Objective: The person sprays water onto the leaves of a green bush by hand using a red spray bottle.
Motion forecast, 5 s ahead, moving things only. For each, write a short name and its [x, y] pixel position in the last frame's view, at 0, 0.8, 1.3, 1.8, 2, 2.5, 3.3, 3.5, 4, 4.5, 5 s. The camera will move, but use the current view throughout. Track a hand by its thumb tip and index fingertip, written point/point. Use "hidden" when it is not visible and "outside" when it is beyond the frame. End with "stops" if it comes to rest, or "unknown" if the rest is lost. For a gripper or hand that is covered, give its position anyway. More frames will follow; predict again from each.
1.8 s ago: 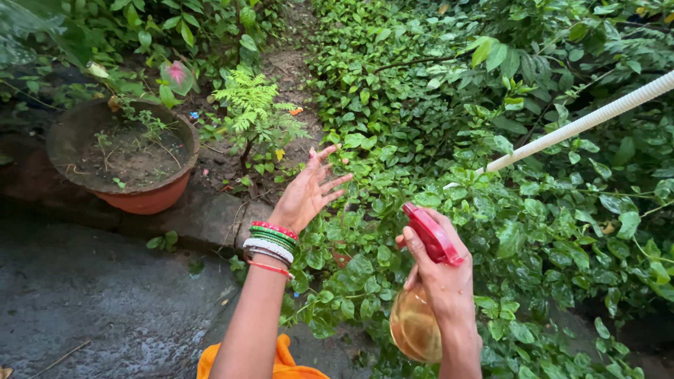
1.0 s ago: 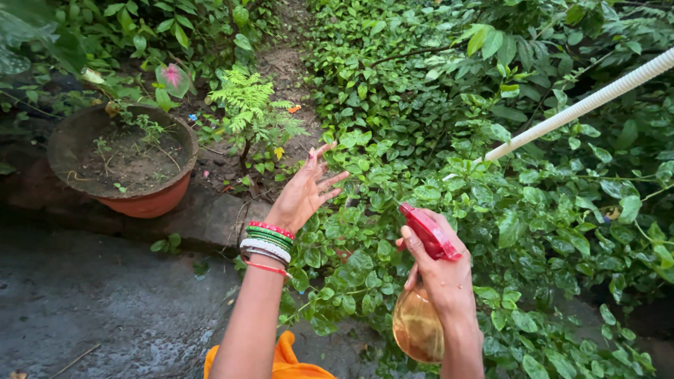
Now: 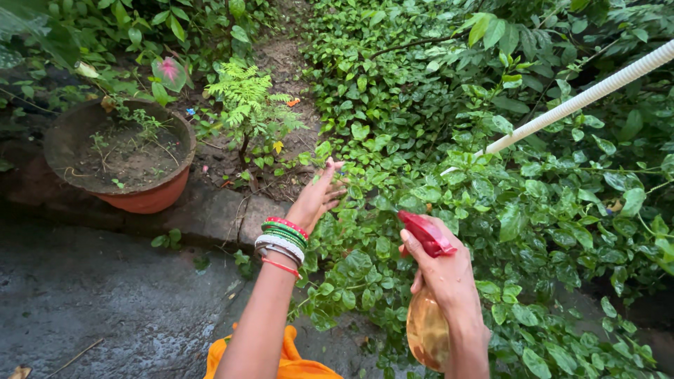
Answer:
amber spray bottle with red trigger head: [428, 296] [424, 297] [431, 298] [431, 299] [424, 298] [417, 294] [407, 283] [407, 286] [412, 290] [415, 293] [419, 296]
left hand: [327, 165]/[343, 166] [327, 164]/[343, 165] [327, 164]/[341, 166] [325, 165]/[340, 165] [330, 166]/[322, 157] [332, 170]/[332, 156] [343, 180]/[342, 149] [343, 181]/[341, 152] [345, 184]/[340, 152] [341, 173]/[348, 158] [336, 167]/[349, 160]
right hand: [404, 236]/[409, 220] [400, 241]/[404, 221] [419, 237]/[427, 226] [414, 240]/[423, 222] [401, 241]/[403, 221] [395, 238]/[403, 213] [385, 232]/[398, 205] [384, 234]/[395, 209] [389, 234]/[402, 211] [393, 235]/[406, 215] [397, 239]/[412, 221]

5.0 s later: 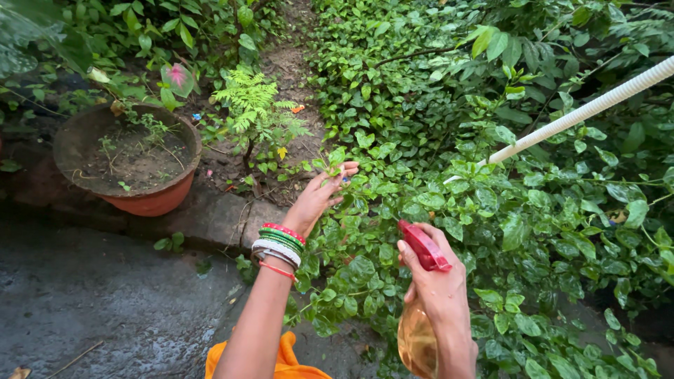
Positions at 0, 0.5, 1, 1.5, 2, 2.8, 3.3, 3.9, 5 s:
amber spray bottle with red trigger head: [421, 302] [423, 305] [435, 308] [434, 305] [438, 288] [490, 241] [481, 221] [494, 215] [487, 213]
left hand: [340, 174]/[353, 167] [340, 173]/[355, 169] [340, 172]/[356, 168] [343, 178]/[353, 166] [299, 137]/[330, 135] [368, 149]/[374, 154] [380, 151]/[383, 161] [361, 147]/[368, 154] [349, 152]/[355, 158]
right hand: [400, 245]/[414, 228] [399, 245]/[414, 229] [424, 247]/[438, 232] [420, 246]/[430, 230] [431, 228]/[435, 214] [447, 187]/[442, 171] [429, 174]/[432, 161] [438, 166]/[443, 156] [426, 172]/[437, 164]

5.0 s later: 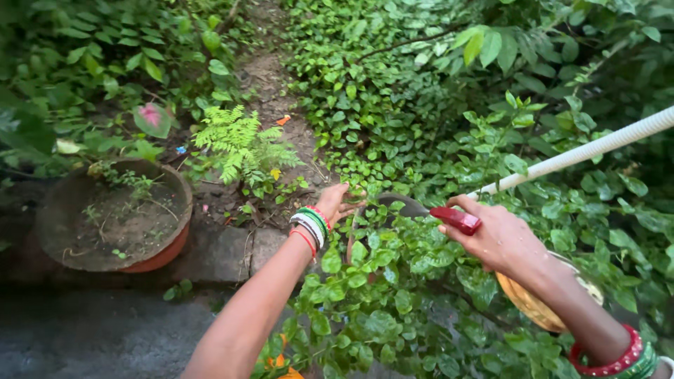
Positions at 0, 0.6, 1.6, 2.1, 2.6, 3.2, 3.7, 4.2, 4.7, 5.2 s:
amber spray bottle with red trigger head: [518, 273] [502, 277] [486, 286] [584, 209] [575, 217] [531, 273] [516, 291] [528, 304] [534, 300] [529, 298]
left hand: [346, 184]/[353, 188] [343, 180]/[352, 182] [372, 162]/[377, 163] [502, 186]/[504, 204] [507, 186]/[506, 218] [469, 157]/[452, 137] [476, 157]/[480, 155] [480, 162]/[486, 155] [486, 156]/[488, 138] [483, 158]/[483, 146]
right hand: [440, 228]/[450, 211] [429, 224]/[438, 203] [447, 219]/[450, 199] [646, 133]/outside [582, 194]/[610, 157] [543, 237]/[536, 214] [514, 255]/[510, 242] [530, 265]/[521, 244] [533, 263]/[544, 226] [528, 262]/[532, 232]

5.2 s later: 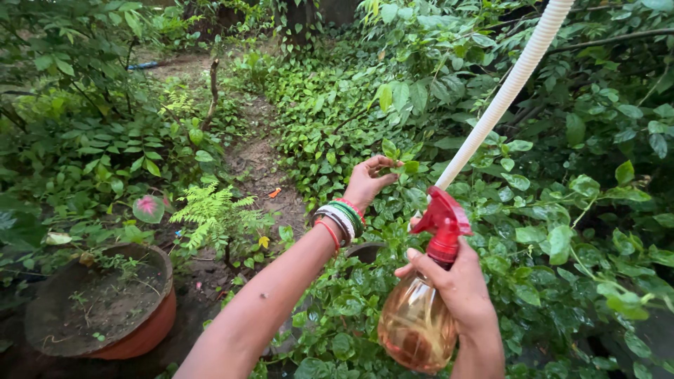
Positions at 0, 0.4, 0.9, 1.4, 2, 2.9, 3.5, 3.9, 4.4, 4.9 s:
amber spray bottle with red trigger head: [424, 292] [417, 289] [417, 290] [425, 300] [444, 311] [434, 307] [448, 318] [448, 320] stops
left hand: [397, 177]/[396, 166] [395, 180]/[394, 168] [395, 183]/[398, 171] [375, 168]/[374, 167] [396, 185]/[390, 173] [401, 195]/[397, 185] [400, 188]/[390, 171] [392, 198]/[370, 175] [394, 199]/[398, 194] [389, 193]/[396, 188]
right hand: [412, 254]/[419, 228] [403, 252]/[412, 224] [399, 256]/[410, 229] [402, 266]/[405, 245] [425, 275]/[428, 255] [420, 270]/[427, 255] [432, 280]/[441, 262] [433, 284]/[441, 262] [423, 286]/[439, 245] [430, 287]/[451, 237]

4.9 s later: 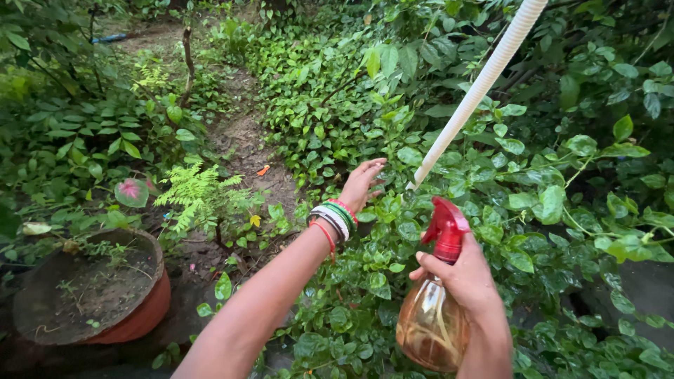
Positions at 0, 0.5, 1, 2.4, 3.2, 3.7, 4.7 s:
amber spray bottle with red trigger head: [437, 293] [455, 295] [435, 306] [421, 318] [422, 316] [408, 318] [331, 366]
left hand: [378, 166]/[385, 161] [368, 168]/[379, 176] [379, 204]/[379, 186] [374, 186]/[369, 176] [374, 199]/[375, 185] [365, 199]/[365, 184] [265, 268]/[282, 274]
right hand: [421, 259]/[441, 208] [441, 260]/[451, 229] [414, 277]/[426, 221] [395, 292]/[402, 234] [400, 288]/[404, 225] [390, 289]/[402, 231] [323, 332]/[356, 284]

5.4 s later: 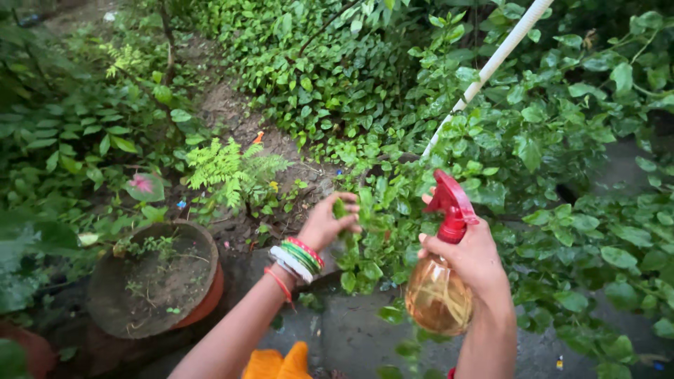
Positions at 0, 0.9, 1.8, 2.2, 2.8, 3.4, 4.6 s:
amber spray bottle with red trigger head: [443, 263] [405, 271] [457, 277] [467, 267] [504, 273] [493, 256] [507, 251]
left hand: [355, 219]/[355, 200] [321, 155]/[327, 156] [357, 257]/[353, 210] [369, 217]/[371, 192] [388, 225]/[383, 192] [347, 187]/[328, 164] [319, 190]/[306, 178]
right hand: [422, 240]/[431, 190] [376, 249]/[374, 208] [442, 267]/[446, 206] [444, 264]/[425, 190] [467, 263]/[433, 188] [443, 246]/[402, 174] [456, 233]/[423, 177]

